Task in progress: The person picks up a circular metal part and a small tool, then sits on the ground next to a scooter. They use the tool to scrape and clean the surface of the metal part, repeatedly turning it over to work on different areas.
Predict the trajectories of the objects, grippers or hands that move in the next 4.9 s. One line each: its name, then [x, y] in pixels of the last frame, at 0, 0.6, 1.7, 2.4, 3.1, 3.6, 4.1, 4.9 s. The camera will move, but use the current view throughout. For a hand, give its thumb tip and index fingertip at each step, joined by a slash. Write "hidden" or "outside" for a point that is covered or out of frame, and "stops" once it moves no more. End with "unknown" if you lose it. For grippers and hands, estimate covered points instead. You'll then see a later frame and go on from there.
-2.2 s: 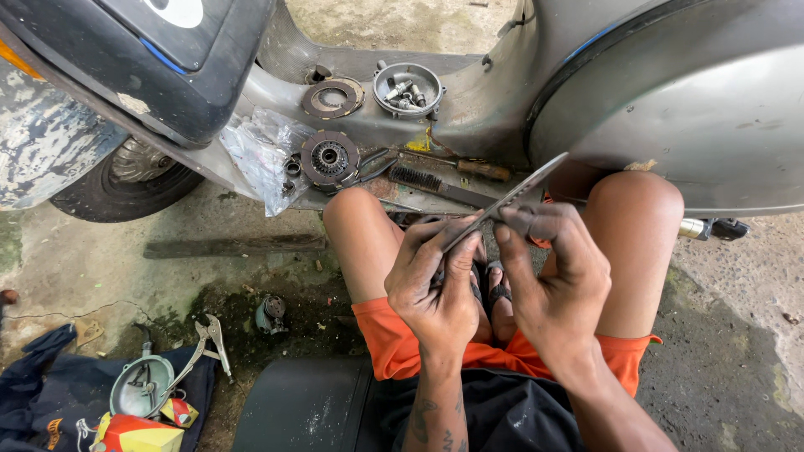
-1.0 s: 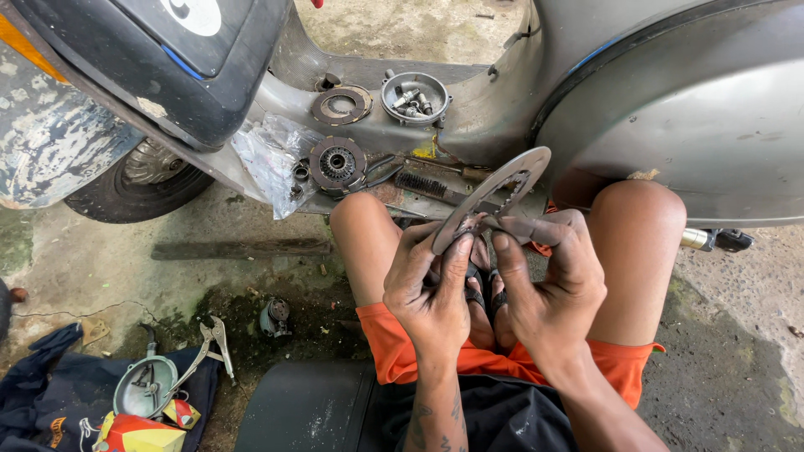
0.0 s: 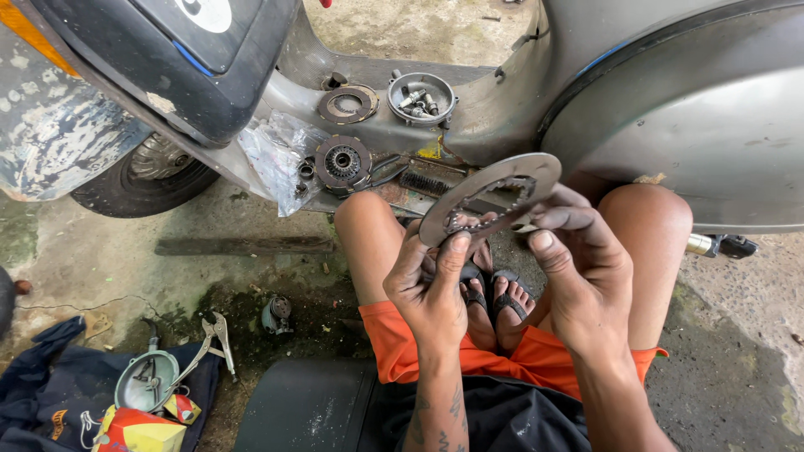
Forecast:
toothed steel clutch plate: [490, 200] [502, 200] [494, 190] [525, 202] [515, 204] [507, 193] [504, 199] [491, 195]
small folded sandpaper piece: [525, 229] [521, 224] [556, 215] [526, 225] [504, 219] [543, 210] [530, 221] [497, 227]
left hand: [462, 236]/[457, 229] [474, 237]/[465, 234] [467, 233]/[462, 226] [492, 238]/[485, 233] [477, 242]/[477, 232] [483, 244]/[480, 227] [476, 240]/[476, 231] [466, 232]/[465, 226]
right hand: [540, 232]/[543, 229] [534, 229]/[543, 221] [571, 222]/[574, 215] [536, 236]/[548, 227] [518, 237]/[521, 236] [555, 215]/[561, 207] [555, 230]/[562, 227] [509, 238]/[510, 232]

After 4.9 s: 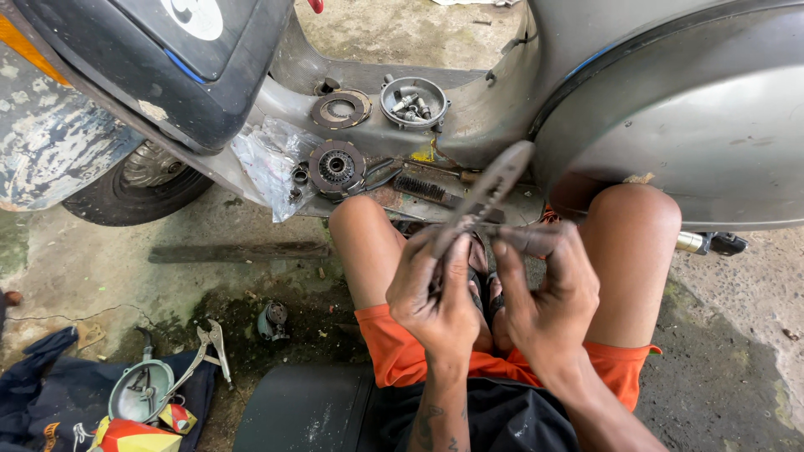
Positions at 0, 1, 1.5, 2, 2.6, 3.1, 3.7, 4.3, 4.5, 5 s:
toothed steel clutch plate: [484, 198] [503, 205] [511, 206] [496, 202] [481, 199] [496, 199] [505, 206] [488, 201] [489, 205] [514, 215]
small folded sandpaper piece: [490, 230] [507, 222] [500, 218] [502, 221] [479, 238] [530, 211] [496, 221] [485, 230] [499, 227] [486, 217]
left hand: [460, 236]/[459, 230] [473, 249]/[470, 237] [479, 245]/[476, 233] [466, 237]/[462, 231] [452, 236]/[450, 232] [470, 251]/[461, 243] [467, 248]/[462, 234] [454, 241]/[451, 229] [451, 244]/[453, 235] [468, 252]/[466, 237]
right hand: [502, 240]/[503, 235] [525, 232]/[532, 230] [513, 227]/[520, 228] [514, 228]/[520, 223] [495, 245]/[496, 241] [548, 214]/[552, 210] [511, 232]/[516, 231] [504, 243]/[506, 245] [513, 236]/[521, 237] [500, 224]/[508, 241]

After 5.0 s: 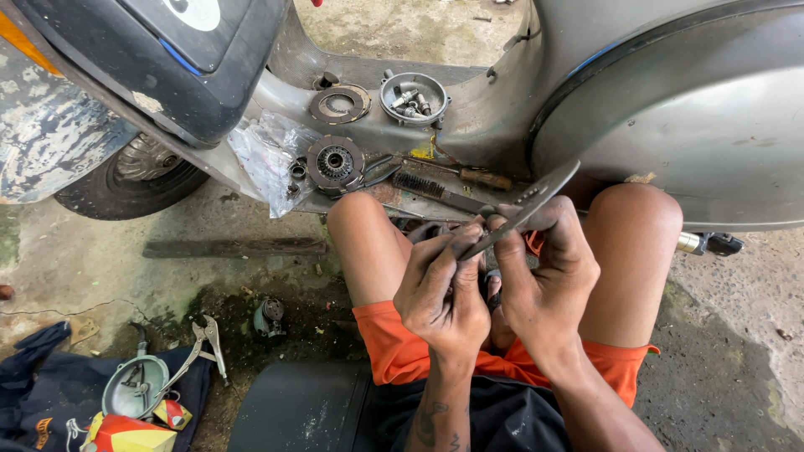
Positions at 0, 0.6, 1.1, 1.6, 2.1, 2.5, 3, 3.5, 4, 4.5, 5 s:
toothed steel clutch plate: [519, 211] [502, 200] [511, 201] [539, 220] [506, 211] [521, 215] [493, 210] [476, 203] [514, 192] [515, 204] [532, 218]
small folded sandpaper piece: [490, 213] [520, 219] [550, 211] [507, 215] [501, 222] [490, 219] [477, 227] [488, 244] [545, 201] [510, 216] [505, 215]
left hand: [472, 249]/[470, 233] [466, 245]/[464, 251] [469, 247]/[465, 242] [481, 256]/[481, 245] [462, 245]/[465, 241] [468, 253]/[468, 242] [453, 244]/[451, 239] [439, 239]/[440, 234] [478, 243]/[469, 233] [481, 245]/[474, 240] [486, 243]/[483, 243]
right hand: [504, 221]/[512, 237] [532, 224]/[533, 224] [568, 219]/[572, 215] [522, 221]/[524, 221] [518, 233]/[523, 236] [511, 227]/[516, 243] [494, 234]/[497, 235] [500, 252]/[501, 254] [557, 196]/[567, 205] [524, 225]/[531, 227] [515, 222]/[521, 219]

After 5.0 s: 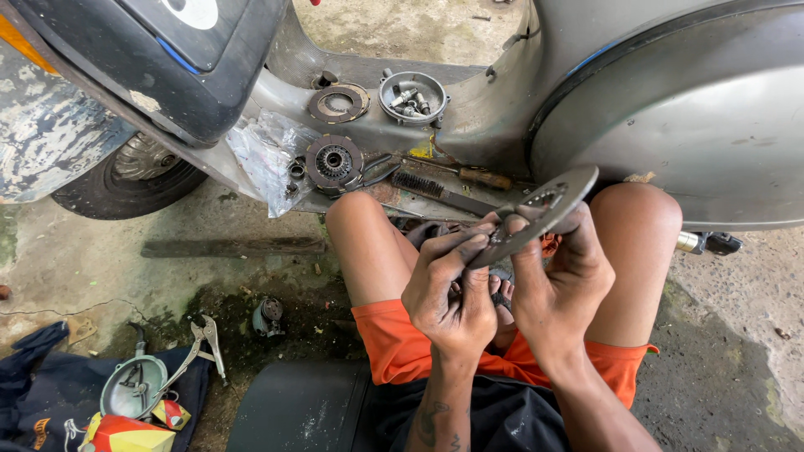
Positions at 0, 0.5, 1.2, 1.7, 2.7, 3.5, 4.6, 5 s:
toothed steel clutch plate: [533, 216] [507, 206] [492, 201] [510, 209] [506, 199] [494, 196] [499, 198] [508, 201]
small folded sandpaper piece: [506, 213] [492, 218] [496, 227] [484, 220] [521, 218] [490, 232] [495, 238] [484, 218]
left hand: [487, 241]/[484, 241] [469, 233]/[466, 236] [459, 237]/[455, 234] [465, 239]/[463, 236] [476, 237]/[469, 229] [465, 227]/[458, 225] [465, 233]/[459, 227] [468, 237]/[468, 227]
right hand: [516, 221]/[522, 218] [503, 224]/[509, 222] [512, 238]/[519, 241] [497, 227]/[502, 243] [534, 224]/[539, 224] [500, 239]/[506, 243] [509, 247]/[511, 251] [501, 225]/[505, 232]

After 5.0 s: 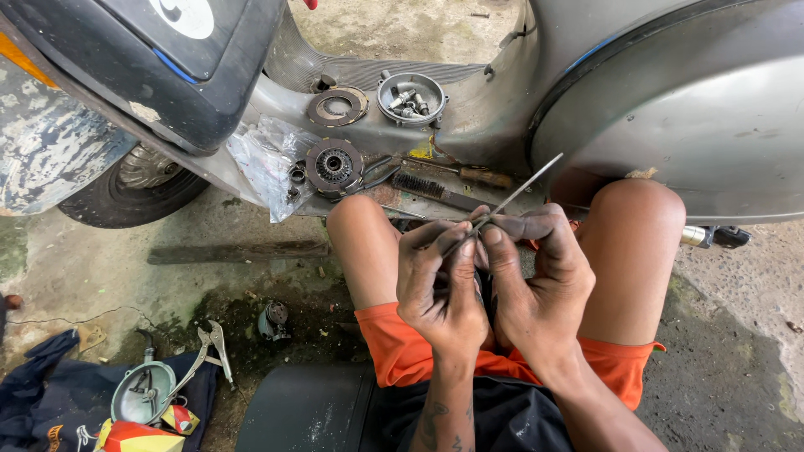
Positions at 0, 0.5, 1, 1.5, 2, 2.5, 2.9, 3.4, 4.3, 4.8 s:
toothed steel clutch plate: [502, 206] [496, 209] [501, 212] [465, 192] [514, 200] [508, 210] [503, 203] [462, 178] [524, 199] [525, 198]
small folded sandpaper piece: [480, 222] [477, 224] [475, 229] [527, 236] [542, 213] [570, 247] [485, 220] [489, 211] [539, 227] [546, 223]
left hand: [463, 243]/[463, 232] [459, 242]/[453, 230] [461, 243]/[462, 237] [446, 233]/[437, 225] [486, 245]/[483, 232] [477, 246]/[474, 240] [471, 238]/[467, 231] [448, 218]/[445, 216] [488, 202]/[501, 229] [520, 246]/[504, 236]
right hand: [497, 229]/[501, 236] [492, 236]/[495, 247] [489, 242]/[491, 248] [544, 239]/[544, 238] [561, 211]/[565, 210] [592, 253]/[599, 254] [498, 232]/[506, 222] [500, 222]/[495, 211] [543, 230]/[546, 223] [553, 227]/[555, 222]

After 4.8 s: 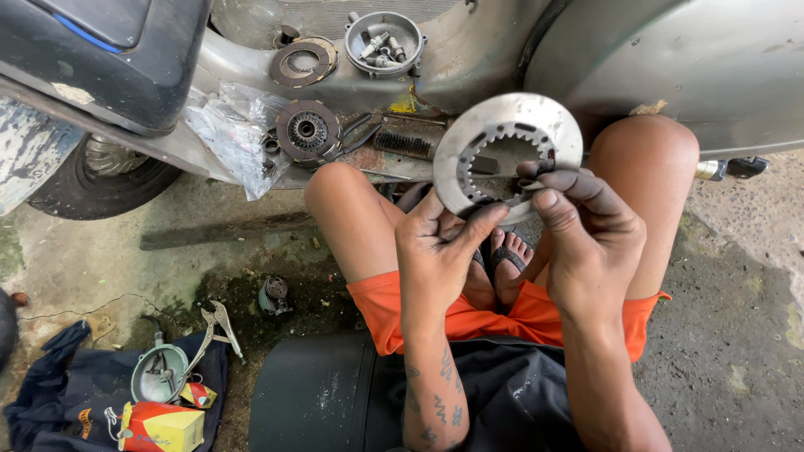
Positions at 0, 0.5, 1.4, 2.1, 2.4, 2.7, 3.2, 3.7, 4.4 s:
toothed steel clutch plate: [507, 158] [509, 176] [474, 209] [486, 188] [454, 163] [468, 162] [465, 161] [455, 154] [469, 153]
small folded sandpaper piece: [533, 186] [544, 182] [544, 219] [477, 201] [468, 175] [466, 182] [452, 176] stops
left hand: [504, 215]/[486, 205] [464, 212]/[475, 211] [427, 239]/[443, 215] [426, 226]/[440, 202] [423, 200]/[432, 191] [437, 202]/[449, 197] [429, 192]/[436, 192] [430, 198]/[438, 198] [434, 186]/[442, 187]
right hand: [541, 190]/[544, 184] [553, 191]/[558, 177] [554, 230]/[563, 223] [481, 206]/[489, 207] [482, 178]/[477, 176] [473, 183]/[479, 174] [456, 178]/[460, 187] [463, 177]/[470, 166] [467, 180]/[459, 174]

